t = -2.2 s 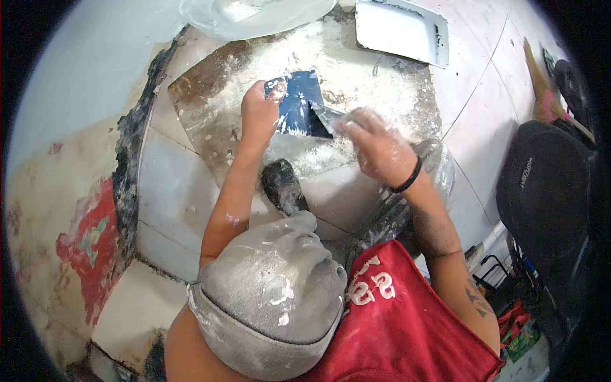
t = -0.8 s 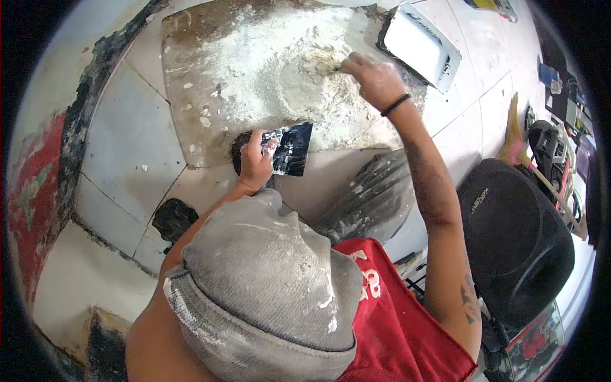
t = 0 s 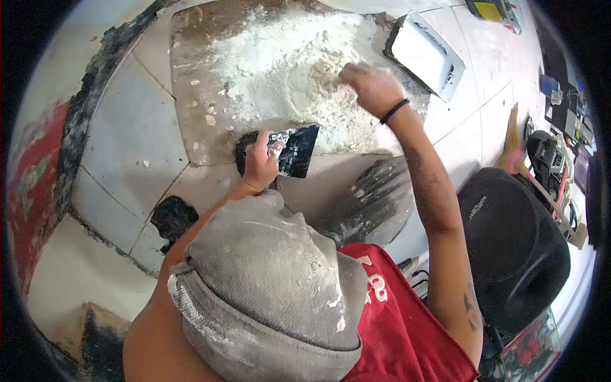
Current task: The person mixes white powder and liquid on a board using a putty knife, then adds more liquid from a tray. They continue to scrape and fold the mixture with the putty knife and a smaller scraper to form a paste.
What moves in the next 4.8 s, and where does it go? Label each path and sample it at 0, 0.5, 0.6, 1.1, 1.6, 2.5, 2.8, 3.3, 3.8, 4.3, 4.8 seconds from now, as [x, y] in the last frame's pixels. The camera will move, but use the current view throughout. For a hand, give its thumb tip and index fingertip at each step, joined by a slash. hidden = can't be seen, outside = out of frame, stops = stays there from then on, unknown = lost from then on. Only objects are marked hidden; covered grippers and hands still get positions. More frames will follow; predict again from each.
paste-covered metal putty knife: [334, 79] [327, 74] [332, 72] [327, 67] [336, 70] [329, 90] [327, 71] [328, 87] [332, 67] [328, 66] [324, 73]
right hand: [358, 82]/[342, 78] [351, 75]/[337, 69] [357, 72]/[341, 63] [350, 73]/[338, 64] [363, 77]/[350, 66] [358, 97]/[347, 88] [354, 73]/[343, 63] [355, 88]/[343, 82] [357, 69]/[342, 61] [356, 65]/[340, 60] [348, 71]/[331, 67]

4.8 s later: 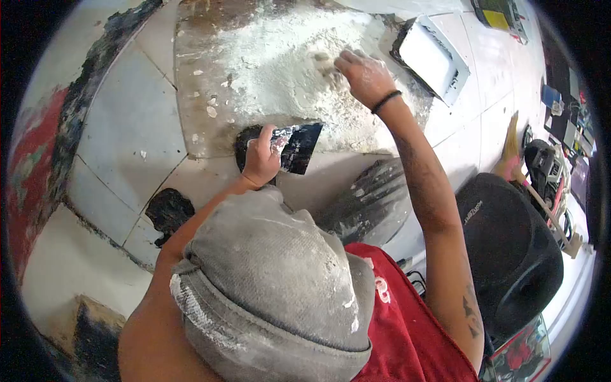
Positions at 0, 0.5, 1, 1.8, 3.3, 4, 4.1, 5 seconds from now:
wide dark blue scraper: [297, 147] [297, 146] [351, 84] [343, 79] [353, 96] [339, 94] [344, 94] [292, 151]
paste-covered metal putty knife: [330, 70] [342, 77] [371, 98] [382, 104] [414, 121] [367, 101] [359, 89] [355, 87]
left hand: [282, 139]/[278, 129] [283, 137]/[277, 128] [347, 87]/[338, 64] [338, 66]/[328, 54] [344, 113]/[349, 109] [333, 130]/[338, 126] [340, 132]/[346, 128] [279, 142]/[274, 138]
right hand: [355, 70]/[338, 65] [364, 80]/[359, 75] [378, 85]/[392, 72] [399, 110]/[400, 109] [431, 137]/[430, 123] [393, 115]/[382, 103] [388, 110]/[376, 97] [374, 92]/[366, 87]

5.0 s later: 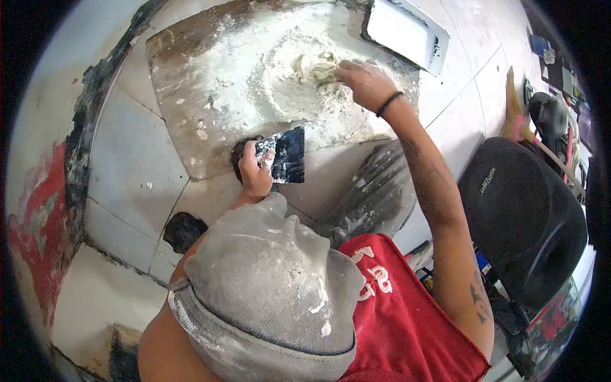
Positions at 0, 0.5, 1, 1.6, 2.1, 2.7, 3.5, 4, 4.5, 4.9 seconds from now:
paste-covered metal putty knife: [330, 79] [322, 72] [315, 68] [313, 62] [317, 74] [308, 68] [295, 58] [305, 68] [310, 57] [312, 69]
right hand: [350, 79]/[341, 76] [348, 72]/[332, 69] [336, 68]/[322, 68] [334, 64]/[321, 63] [345, 76]/[329, 72] [335, 66]/[320, 63] [318, 52]/[304, 48] [324, 70]/[313, 65] [333, 62]/[323, 56] [333, 66]/[324, 63]

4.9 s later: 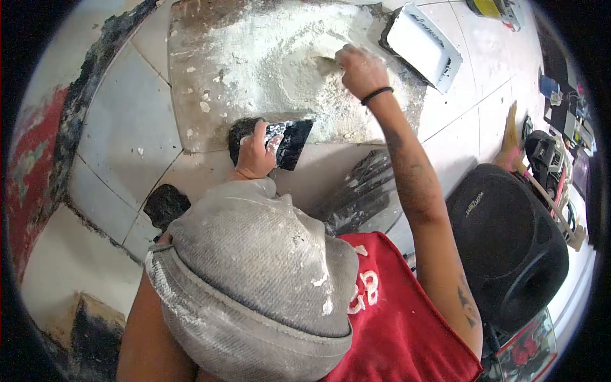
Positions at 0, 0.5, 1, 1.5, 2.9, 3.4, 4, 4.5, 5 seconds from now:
wide dark blue scraper: [289, 142] [289, 143] [288, 142] [289, 143] [288, 142] [296, 73] [344, 49] [319, 52] [357, 56]
paste-covered metal putty knife: [328, 63] [331, 67] [329, 57] [324, 41] [320, 55] [361, 47] [355, 54] [357, 68] [352, 77]
left hand: [278, 136]/[268, 126] [279, 134]/[270, 125] [277, 136]/[269, 127] [278, 137]/[270, 127] [276, 135]/[267, 125] [289, 71]/[279, 61] [344, 61]/[337, 47] [319, 50]/[311, 35] [356, 57]/[353, 50]
right hand: [349, 64]/[341, 60] [351, 69]/[345, 62] [351, 58]/[341, 52] [348, 40]/[335, 35] [339, 62]/[330, 57] [374, 58]/[378, 56] [355, 50]/[362, 56] [369, 72]/[371, 65] [362, 80]/[356, 73]

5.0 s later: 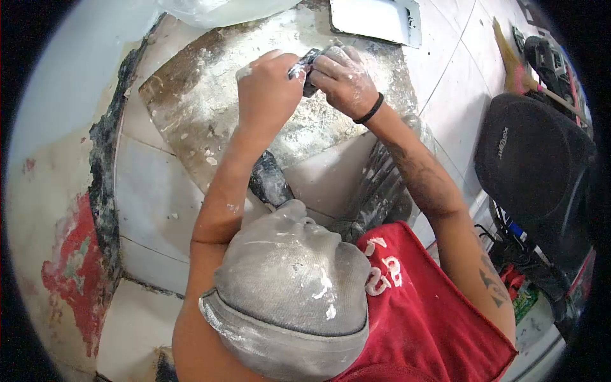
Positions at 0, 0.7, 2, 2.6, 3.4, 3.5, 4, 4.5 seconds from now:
wide dark blue scraper: [302, 66] [241, 80] [196, 84] [200, 86] [194, 86] [192, 84] [273, 84] [273, 77]
paste-covered metal putty knife: [311, 84] [324, 96] [283, 84] [282, 84] [279, 72] [286, 79] [313, 80] [329, 70]
left hand: [300, 67]/[295, 62] [226, 75]/[219, 76] [166, 93]/[160, 89] [170, 93]/[162, 91] [166, 93]/[163, 88] [168, 90]/[168, 87] [271, 92]/[260, 87] [268, 78]/[258, 71]
right hand: [322, 82]/[312, 79] [340, 90]/[335, 87] [307, 74]/[294, 79] [304, 69]/[291, 73] [302, 67]/[288, 68] [307, 72]/[296, 73] [300, 63]/[313, 57] [337, 68]/[337, 49]

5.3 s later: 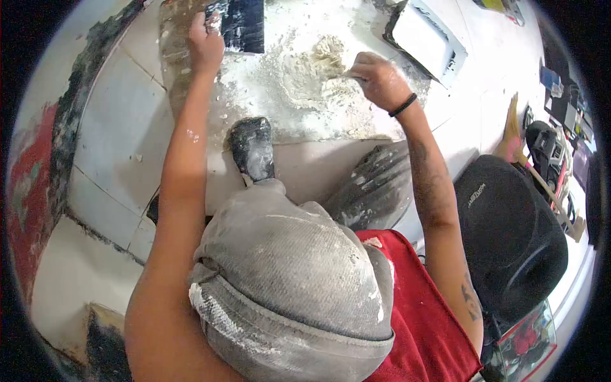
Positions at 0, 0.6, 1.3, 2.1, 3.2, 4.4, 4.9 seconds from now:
wide dark blue scraper: [239, 27] [241, 24] [241, 24] [342, 37] [339, 81] [226, 41] [274, 65]
paste-covered metal putty knife: [342, 75] [340, 59] [345, 65] [379, 73] [361, 79] [349, 78] [369, 88]
left hand: [214, 15]/[212, 18] [217, 15]/[214, 16] [215, 20]/[211, 16] [331, 40]/[327, 25] [345, 120]/[347, 115] [205, 30]/[205, 26] [316, 30]/[320, 6]
right hand: [357, 77]/[352, 73] [362, 60]/[351, 54] [371, 68]/[362, 64] [388, 79]/[395, 74] [389, 97]/[375, 83] [373, 92]/[362, 82] [386, 97]/[382, 95]

